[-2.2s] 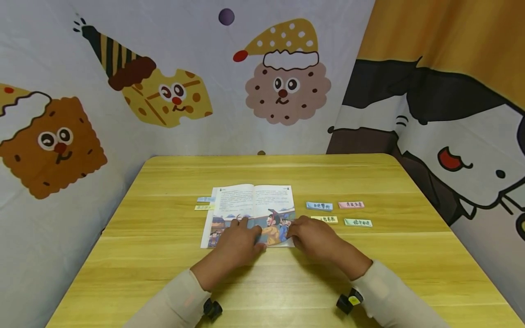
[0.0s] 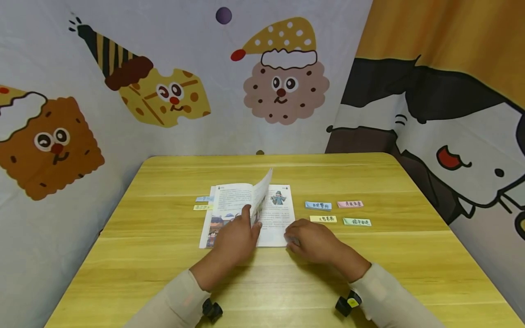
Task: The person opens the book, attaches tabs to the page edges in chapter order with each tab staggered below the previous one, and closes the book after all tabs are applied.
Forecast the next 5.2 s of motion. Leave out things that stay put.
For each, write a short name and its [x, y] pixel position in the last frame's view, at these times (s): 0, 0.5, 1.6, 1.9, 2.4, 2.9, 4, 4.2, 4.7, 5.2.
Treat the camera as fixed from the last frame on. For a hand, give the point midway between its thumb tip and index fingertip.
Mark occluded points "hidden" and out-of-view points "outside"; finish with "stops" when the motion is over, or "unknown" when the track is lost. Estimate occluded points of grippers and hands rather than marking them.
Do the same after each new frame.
left hand: [255, 217] [248, 212] [244, 215] [248, 221] [253, 234] [259, 240] [264, 243] [264, 241] [261, 239] [262, 223]
right hand: [289, 242] [289, 243] [290, 243] [290, 243] [290, 243] [292, 241] [284, 227] [281, 226] [288, 225] [285, 243]

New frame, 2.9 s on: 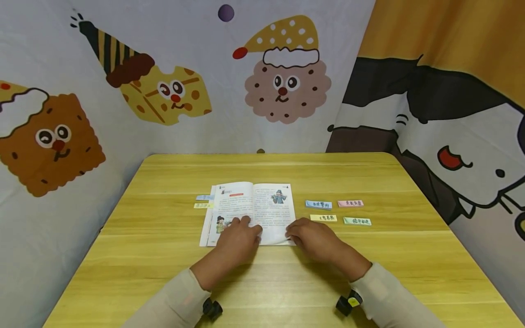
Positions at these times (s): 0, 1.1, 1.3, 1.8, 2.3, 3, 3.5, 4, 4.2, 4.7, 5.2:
left hand: [259, 238] [264, 241] [264, 239] [261, 238] [262, 222] [249, 210] [247, 208] [245, 211] [245, 212] [253, 225] [256, 235]
right hand: [292, 240] [285, 225] [281, 225] [289, 223] [285, 242] stops

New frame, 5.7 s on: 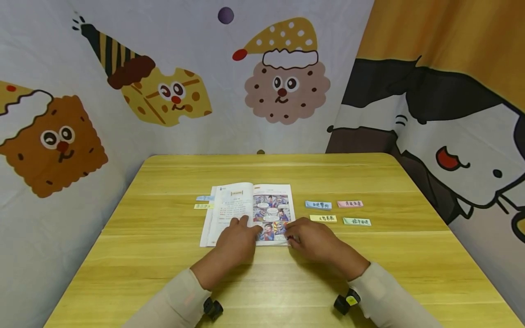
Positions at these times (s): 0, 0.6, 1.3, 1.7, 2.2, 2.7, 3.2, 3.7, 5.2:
left hand: [258, 237] [265, 240] [263, 237] [262, 236] [261, 232] [256, 215] [250, 211] [249, 213] [257, 238]
right hand: [289, 240] [289, 230] [283, 219] [287, 230] [284, 240] stops

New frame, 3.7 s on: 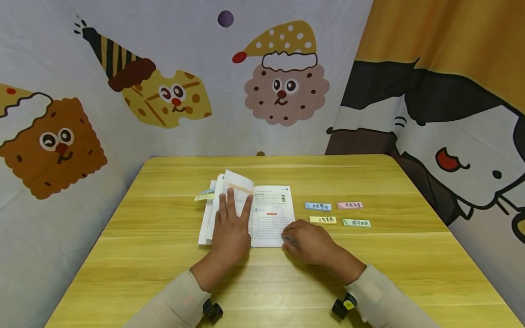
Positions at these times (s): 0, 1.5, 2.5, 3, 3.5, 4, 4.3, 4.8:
left hand: [249, 214] [256, 239] stops

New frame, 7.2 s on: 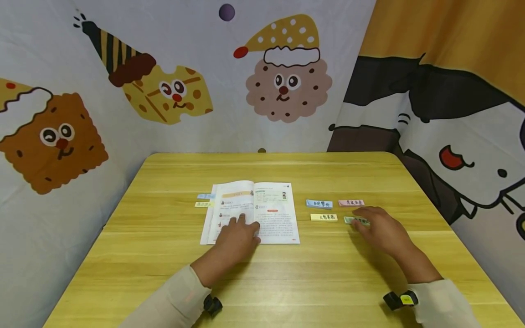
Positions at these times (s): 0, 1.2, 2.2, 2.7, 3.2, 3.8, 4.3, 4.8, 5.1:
green sticky tab: [357, 220] [357, 220] [356, 220] [356, 219] [355, 220] [355, 220] [350, 215] [341, 213] [338, 213]
right hand: [357, 220] [354, 219] [353, 220] [353, 220] [354, 222] [354, 221] [347, 215] [338, 214] [334, 214]

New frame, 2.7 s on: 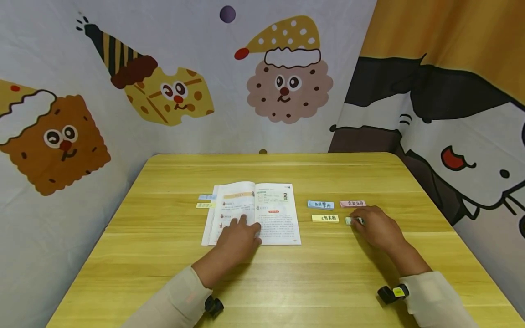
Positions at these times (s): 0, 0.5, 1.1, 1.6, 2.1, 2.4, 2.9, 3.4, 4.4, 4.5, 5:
green sticky tab: [357, 220] [356, 221] [356, 221] [351, 216] [342, 214] [339, 214] [334, 213] [329, 212] [321, 211] [321, 211] [316, 211]
right hand: [354, 221] [355, 223] [355, 222] [348, 216] [339, 215] [335, 215] [329, 213] [325, 212] [317, 211] [317, 211] [312, 211]

